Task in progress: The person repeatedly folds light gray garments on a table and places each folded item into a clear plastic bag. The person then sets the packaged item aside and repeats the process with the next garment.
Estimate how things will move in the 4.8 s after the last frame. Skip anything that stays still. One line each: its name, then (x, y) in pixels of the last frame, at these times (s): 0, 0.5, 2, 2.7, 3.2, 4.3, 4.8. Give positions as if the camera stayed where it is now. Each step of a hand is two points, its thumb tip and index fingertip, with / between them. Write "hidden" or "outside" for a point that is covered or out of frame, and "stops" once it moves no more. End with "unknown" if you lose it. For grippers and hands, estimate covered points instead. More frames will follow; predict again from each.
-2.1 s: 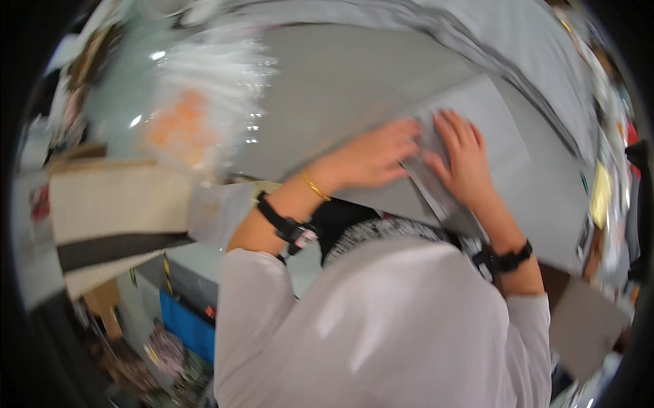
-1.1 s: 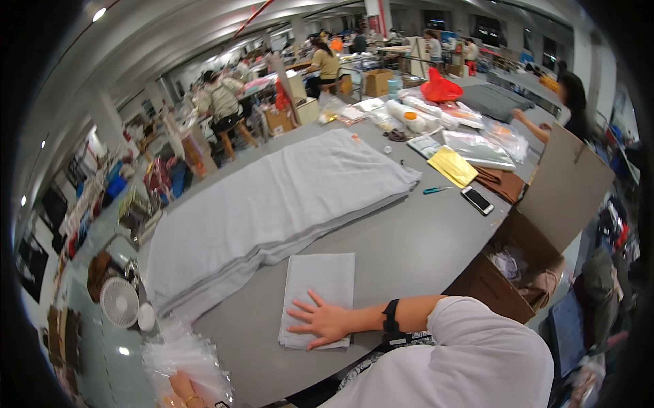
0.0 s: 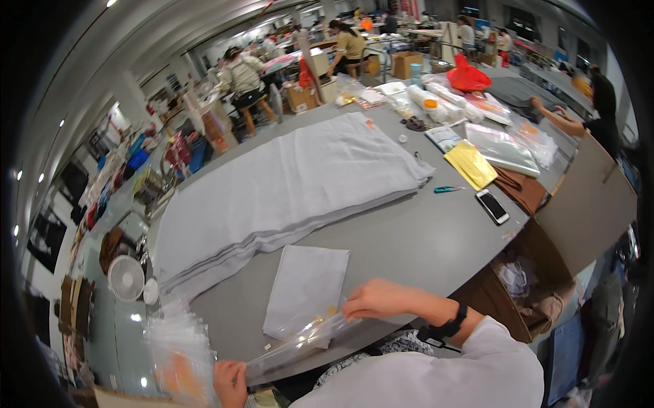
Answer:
light gray garment: (307, 293) (307, 293) (287, 308) (273, 306) (271, 307) (269, 306) (269, 315)
clear plastic zip bag: (291, 342) (197, 324) (258, 312) (265, 308) (261, 313) (262, 311) (256, 323)
left hand: (246, 366)/(243, 361) (170, 337)/(168, 330) (296, 344)/(291, 329) (340, 348)/(319, 327) (272, 341)/(266, 318) (293, 363)/(290, 357) (298, 363)/(289, 357)
right hand: (348, 321)/(348, 316) (322, 301)/(311, 273) (312, 330)/(286, 315) (295, 333)/(274, 329) (299, 361)/(276, 346) (303, 353)/(295, 349) (314, 265)/(306, 265)

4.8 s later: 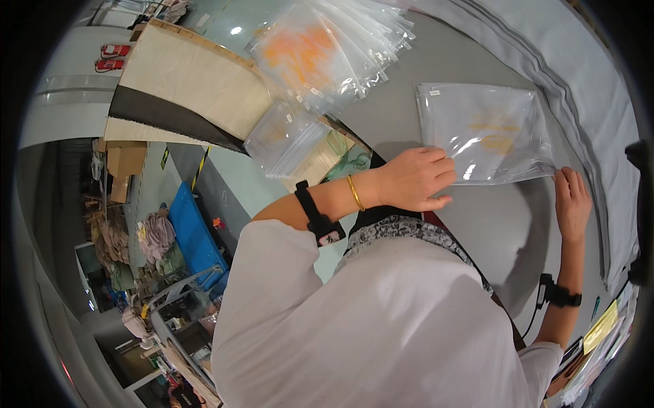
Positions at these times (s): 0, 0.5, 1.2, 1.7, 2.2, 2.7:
light gray garment: (484, 133) (267, 136) (284, 139) hidden hidden hidden
clear plastic zip bag: (486, 134) (267, 134) (284, 139) hidden hidden hidden
light gray garment: (582, 66) (582, 66) (582, 66) (582, 66) (602, 115) (570, 136)
left hand: (440, 197)/(444, 183) (214, 164)/(222, 151) (276, 145)/(297, 142) (338, 42)/(343, 37) (556, 58)/(560, 73) (448, 3)/(459, 8)
right hand: (558, 181)/(559, 173) (531, 156)/(530, 158) (540, 218)/(540, 220) (610, 202)/(611, 200) (611, 261)/(615, 258) (526, 386)/(534, 382)

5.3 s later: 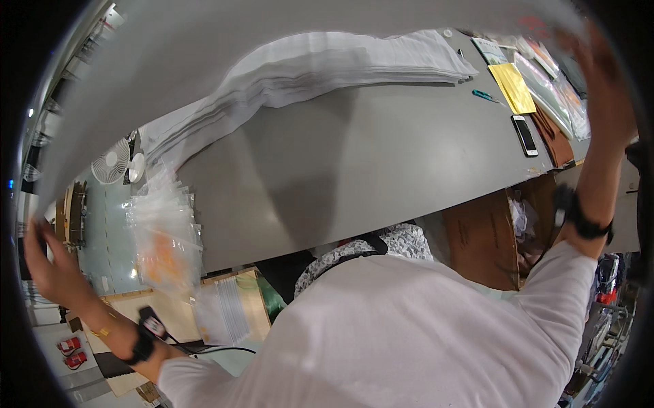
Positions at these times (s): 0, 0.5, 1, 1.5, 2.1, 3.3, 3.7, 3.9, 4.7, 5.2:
light gray garment: (194, 46) (328, 188) (318, 169) (323, 177) (313, 153) (285, 177) stops
clear plastic zip bag: hidden hidden hidden hidden hidden (164, 249) (164, 249) (164, 249) (159, 260) (161, 215)
left hand: (55, 240)/(48, 228) (200, 299)/(198, 295) (208, 186)/(207, 181) (202, 260)/(200, 250) (251, 193)/(238, 167) (239, 201)/(235, 204) (254, 211)/(252, 214) (251, 211)/(240, 204) (168, 230)/(167, 234) (199, 227)/(197, 227)
right hand: (564, 57)/(576, 59) (450, 247)/(452, 236) (401, 133)/(405, 129) (443, 194)/(444, 182) (411, 135)/(424, 124) (339, 210)/(323, 166) (337, 208)/(320, 167) (346, 204)/(329, 173) (297, 211)/(276, 193) (261, 211)/(243, 198)

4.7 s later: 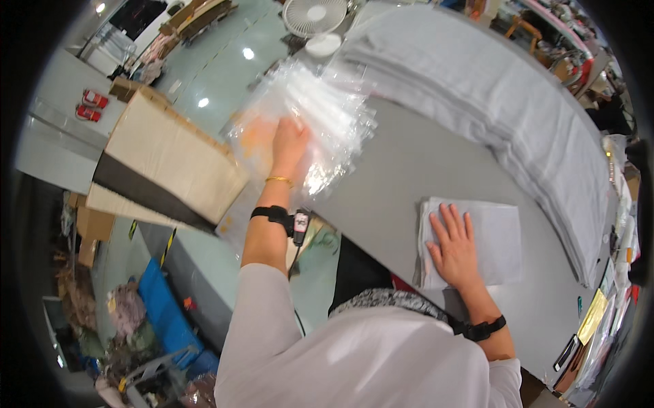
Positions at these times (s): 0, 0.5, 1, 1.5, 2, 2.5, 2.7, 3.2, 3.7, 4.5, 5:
light gray garment: (472, 243) (472, 243) (472, 243) (472, 243) (475, 222) (449, 230) (483, 256) (444, 239) (449, 214) (449, 206) (445, 205)
clear plastic zip bag: (274, 143) (341, 122) (459, 245) (459, 278) (465, 121) (438, 167) (434, 199) (475, 221) (449, 212) (454, 208) (447, 207)
left hand: (305, 125)/(299, 126) (347, 163)/(346, 161) (414, 256)/(413, 253) (400, 270)/(409, 259) (429, 155)/(431, 137) (426, 217)/(432, 188) (418, 224)/(425, 219) (429, 226)/(455, 207) (435, 312)/(456, 295) (418, 256)/(427, 244) (425, 241)/(445, 206)
right hand: (432, 246)/(435, 217) (422, 224)/(426, 202) (433, 274)/(432, 260) (462, 312)/(469, 308) (464, 232)/(482, 206) (421, 233)/(437, 214) (469, 250)/(478, 234) (427, 244)/(438, 221) (461, 246)/(456, 222) (435, 258)/(431, 226) (475, 249)/(487, 227)

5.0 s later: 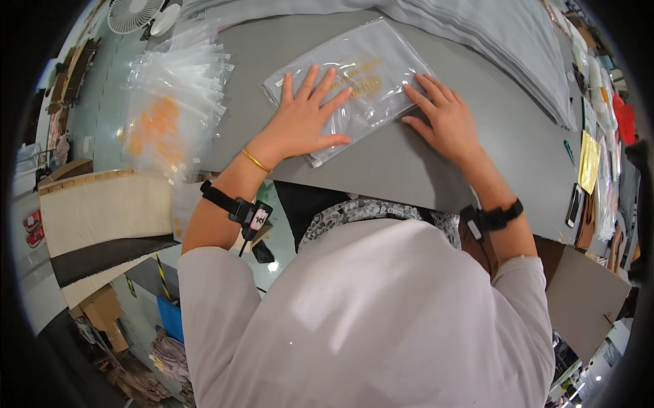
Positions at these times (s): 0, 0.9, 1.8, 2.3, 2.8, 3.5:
light gray garment: (353, 90) (341, 90) (191, 220) (200, 211) (211, 213) (211, 213)
clear plastic zip bag: (355, 90) (340, 91) (191, 218) (201, 211) (211, 213) (211, 213)
light gray garment: (485, 20) (485, 20) (485, 20) (485, 20) (485, 20) outside
left hand: (347, 137)/(350, 90) (331, 170)/(330, 166) (154, 255)/(152, 244) (199, 200)/(194, 192) (148, 175)/(149, 167) outside
right hand: (411, 121)/(414, 92) (365, 160)/(362, 154) (396, 64)/(396, 58) (452, 136)/(453, 138) (522, 75)/(525, 72) (572, 94)/(570, 86)

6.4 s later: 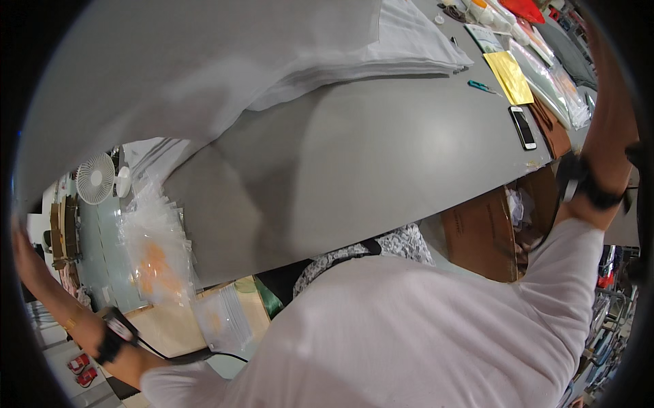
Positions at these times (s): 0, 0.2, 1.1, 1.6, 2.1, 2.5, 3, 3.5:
light gray garment: (194, 61) (303, 153) (346, 184) (349, 185) (353, 183) (347, 177) (310, 194) (314, 189)
left hand: (35, 242)/(35, 222) (106, 284)/(112, 269) (335, 102)/(338, 93) (358, 101)/(354, 93) (357, 96)/(363, 96) (344, 115)/(351, 111) (193, 171)/(192, 163) (181, 173)/(182, 160)
right hand: (520, 48)/(533, 34) (493, 202)/(507, 184) (383, 105)/(390, 93) (383, 101)/(393, 93) (397, 112)/(399, 108) (383, 113)/(385, 107) (370, 84)/(372, 80) (383, 102)/(388, 92)

